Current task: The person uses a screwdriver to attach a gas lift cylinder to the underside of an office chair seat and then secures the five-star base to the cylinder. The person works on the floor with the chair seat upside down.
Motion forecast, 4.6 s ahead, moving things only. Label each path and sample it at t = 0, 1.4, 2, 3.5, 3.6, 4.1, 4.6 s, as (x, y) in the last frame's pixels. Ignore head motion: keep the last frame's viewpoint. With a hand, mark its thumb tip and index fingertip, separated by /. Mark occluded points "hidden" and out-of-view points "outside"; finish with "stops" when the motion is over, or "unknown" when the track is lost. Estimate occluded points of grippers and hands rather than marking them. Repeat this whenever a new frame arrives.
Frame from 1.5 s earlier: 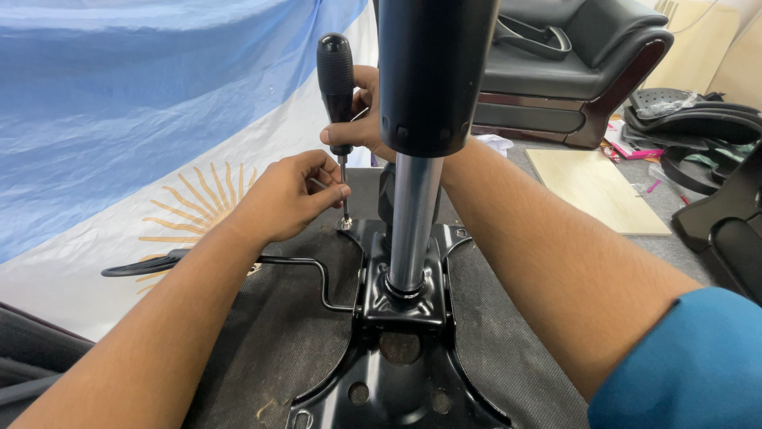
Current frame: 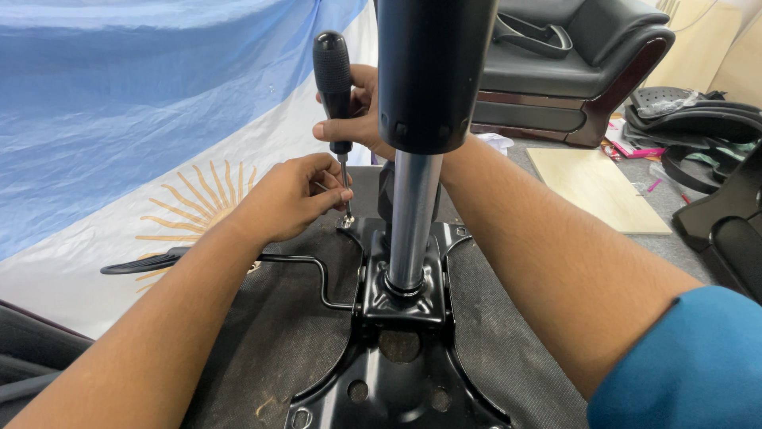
black-handled screwdriver: (338, 123) (340, 123) (357, 105) (356, 135) (355, 137) (351, 129) (353, 126)
small metal screw: (348, 220) (350, 221) (346, 210) (252, 188) (237, 212) hidden hidden
left hand: (347, 195)/(341, 190) (352, 222)/(351, 217) (348, 204)/(343, 198) (254, 199)/(266, 179) (231, 223)/(252, 205) (153, 367)/(158, 369) outside
right hand: (314, 132)/(327, 95) (321, 135)/(334, 115) (334, 91)/(353, 102) (346, 164)/(336, 153) (341, 170)/(341, 160) (342, 160)/(346, 150) (345, 157)/(347, 148)

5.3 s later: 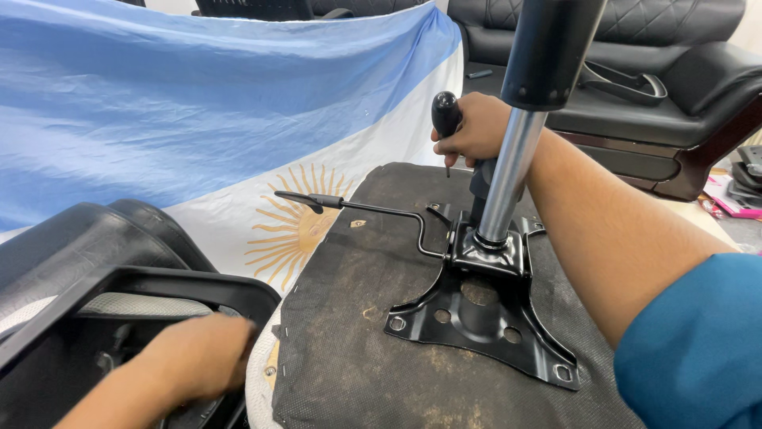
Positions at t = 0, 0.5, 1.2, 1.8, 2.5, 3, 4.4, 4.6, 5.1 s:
black-handled screwdriver: (446, 124) (463, 117) (523, 147) (548, 209) (567, 226) (596, 271) (608, 270) (599, 267) (499, 218)
five-star chair base with gas lift and mounting plate: (532, 98) (532, 98) (532, 98) (527, 89) (532, 83) (466, 83) (335, 153) (328, 159) (354, 191)
left hand: (256, 364)/(244, 358) (416, 253)/(414, 189) (498, 242)/(474, 212) (524, 155)/(508, 141) (532, 98)/(515, 128) (480, 92)/(468, 99) (350, 170)/(340, 165) (342, 180)/(333, 174) (357, 218)/(352, 217)
right hand: (436, 149)/(442, 145) (448, 143)/(448, 134) (493, 136)/(502, 124) (517, 216)/(534, 195) (538, 224)/(548, 215) (577, 297)/(577, 264) (589, 314)/(593, 275) (578, 311)/(585, 272) (473, 229)/(489, 212)

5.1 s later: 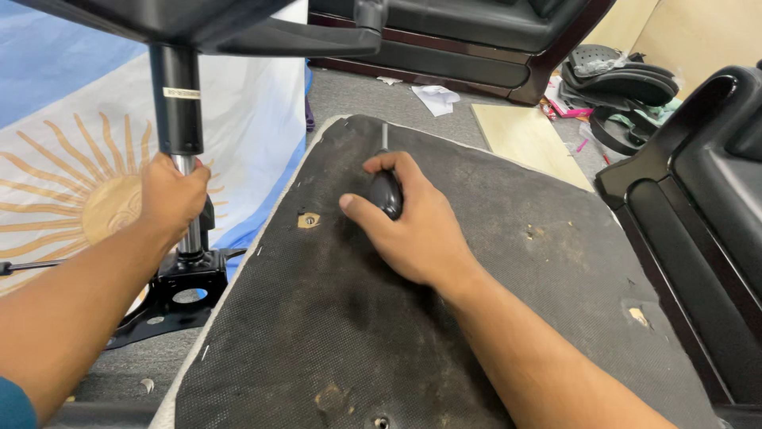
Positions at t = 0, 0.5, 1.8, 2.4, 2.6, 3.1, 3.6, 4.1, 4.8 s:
black-handled screwdriver: (385, 182) (308, 155) hidden (248, 212) (257, 203) (279, 181) (297, 180) (295, 173) (284, 165)
five-star chair base with gas lift and mounting plate: (181, 137) (175, 153) (221, 167) (223, 168) (215, 181) (205, 158) (190, 155) (209, 176) (212, 190)
left hand: (204, 170)/(197, 169) (199, 186)/(192, 185) (202, 101)/(241, 135) (217, 149)/(227, 151) (216, 173)/(220, 163) (195, 133)/(214, 148) (195, 153)/(208, 162) (224, 185)/(226, 187) (235, 212)/(230, 207)
right hand: (350, 203)/(373, 172) (307, 106)/(298, 126) (248, 135)/(224, 154) (210, 125)/(215, 191) (228, 166)/(213, 183) (281, 168)/(273, 184) (320, 174)/(291, 179) (332, 166)/(290, 170) (327, 165)/(283, 161)

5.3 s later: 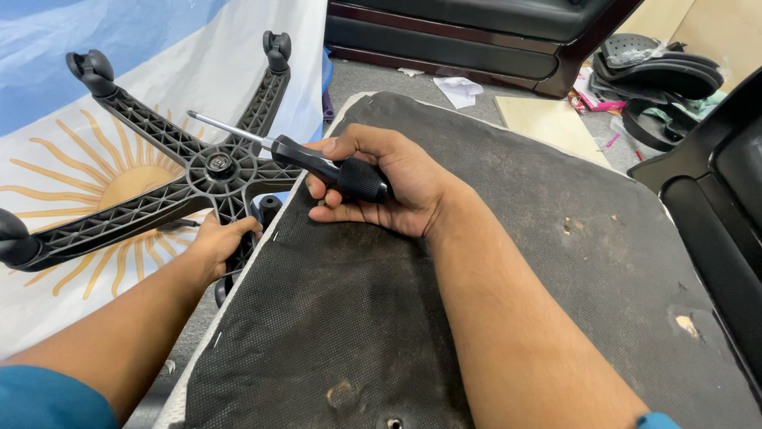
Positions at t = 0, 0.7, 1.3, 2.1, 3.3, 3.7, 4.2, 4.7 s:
black-handled screwdriver: (304, 157) (266, 166) (255, 162) (275, 156) (105, 260) (133, 254) (149, 244) (177, 214)
five-star chair base with gas lift and mounting plate: (226, 191) (235, 198) (207, 206) (222, 190) (195, 285) stops
left hand: (259, 225)/(251, 216) (252, 257)/(215, 222) (251, 265)/(224, 242) (212, 243)/(206, 242) outside outside outside outside
right hand: (334, 146)/(298, 154) (296, 162)/(257, 162) (284, 183)/(247, 147) (256, 198)/(243, 162) (109, 314)/(102, 285) (124, 300)/(129, 303) (129, 273)/(141, 278) (199, 214)/(148, 236)

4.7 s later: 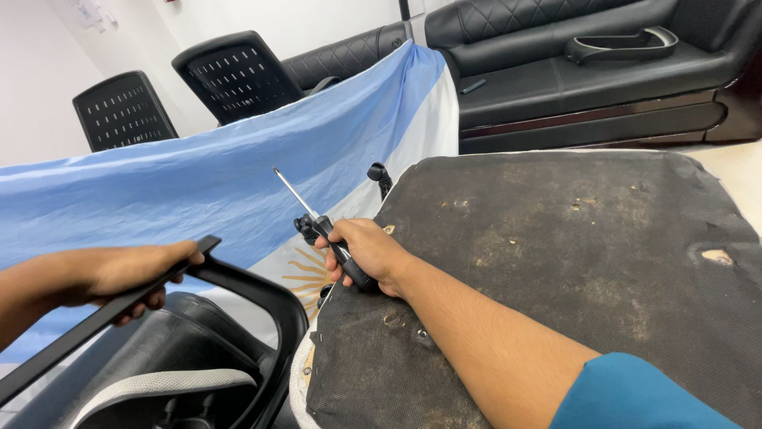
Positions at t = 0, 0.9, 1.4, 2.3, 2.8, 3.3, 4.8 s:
black-handled screwdriver: (329, 234) (361, 200) (375, 205) (405, 191) (407, 190) (387, 218) (328, 273)
black plastic loop armrest: (179, 304) (305, 256) (337, 264) (367, 248) (373, 245) (356, 271) (360, 285)
left hand: (195, 252)/(170, 286) (371, 168)/(347, 194) (383, 196)/(388, 208) (397, 238)/(409, 243) (381, 217)/(395, 236) (354, 317)/(364, 271) (256, 381)/(265, 367)
right hand: (336, 232)/(320, 245) (325, 218)/(352, 227) (348, 239)/(365, 228) (386, 220)/(393, 211) (388, 221)/(396, 208) (375, 243)/(379, 244) (312, 303)/(327, 268)

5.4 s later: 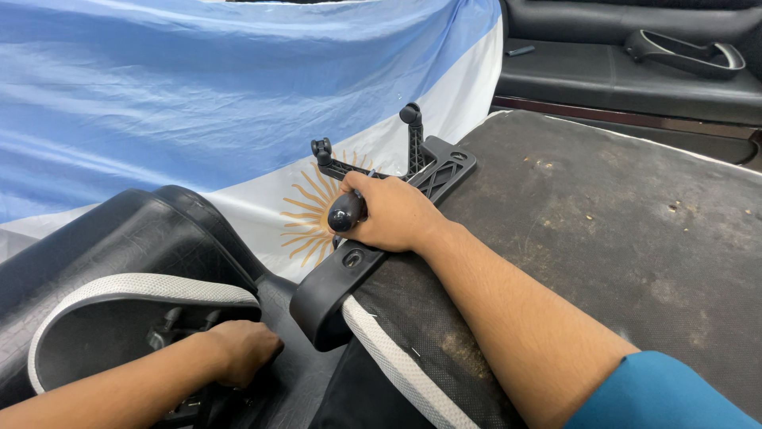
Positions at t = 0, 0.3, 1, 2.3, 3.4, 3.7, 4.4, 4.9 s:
black-handled screwdriver: (349, 209) (346, 208) (364, 171) (405, 147) (414, 145) (441, 149) (438, 143) (433, 137)
black plastic loop armrest: (381, 226) (378, 226) (380, 231) (392, 227) (397, 226) (397, 216) stops
small brass-coloured screw: hidden hidden hidden (358, 257) (364, 253) (365, 249) (367, 241) (369, 241)
left hand: (242, 373)/(250, 366) (253, 371)/(251, 371) (286, 336)/(274, 327) (349, 264)/(355, 246) (378, 291)/(366, 239) (387, 270)/(374, 223) (372, 270)/(365, 234) (371, 273)/(361, 222)
right hand: (337, 230)/(347, 197) (338, 231)/(345, 194) (335, 182)/(349, 185) (389, 138)/(385, 146) (431, 100)/(407, 142) (458, 93)/(436, 132) (445, 94)/(426, 134) (434, 90)/(417, 116)

